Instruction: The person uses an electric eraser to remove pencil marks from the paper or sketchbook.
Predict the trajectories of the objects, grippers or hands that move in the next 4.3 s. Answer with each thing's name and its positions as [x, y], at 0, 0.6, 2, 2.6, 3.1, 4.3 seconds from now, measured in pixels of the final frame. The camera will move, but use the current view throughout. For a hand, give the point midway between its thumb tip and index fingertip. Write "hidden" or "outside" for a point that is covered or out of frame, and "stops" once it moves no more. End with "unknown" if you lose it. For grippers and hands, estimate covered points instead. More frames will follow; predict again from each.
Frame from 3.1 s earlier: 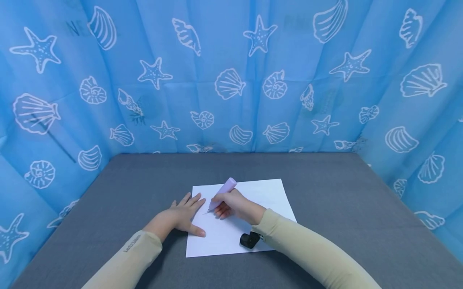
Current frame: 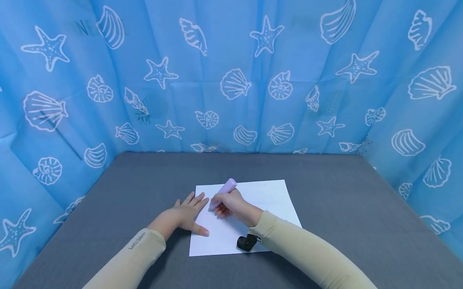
lilac electric eraser: [223, 194] [219, 196] [227, 193] [227, 193] [237, 189] [236, 193]
right hand: [217, 202] [215, 203] [221, 201] [222, 200] [230, 198] [231, 199]

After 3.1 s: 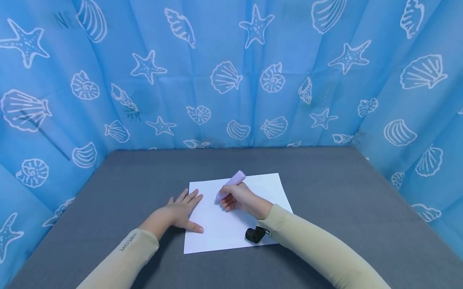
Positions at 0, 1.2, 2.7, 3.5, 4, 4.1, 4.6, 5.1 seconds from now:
lilac electric eraser: [230, 185] [230, 189] [242, 185] [242, 187] [257, 176] [261, 176] [312, 183] [320, 187]
right hand: [224, 194] [225, 195] [238, 190] [239, 193] [251, 183] [254, 181] [309, 184] [324, 184]

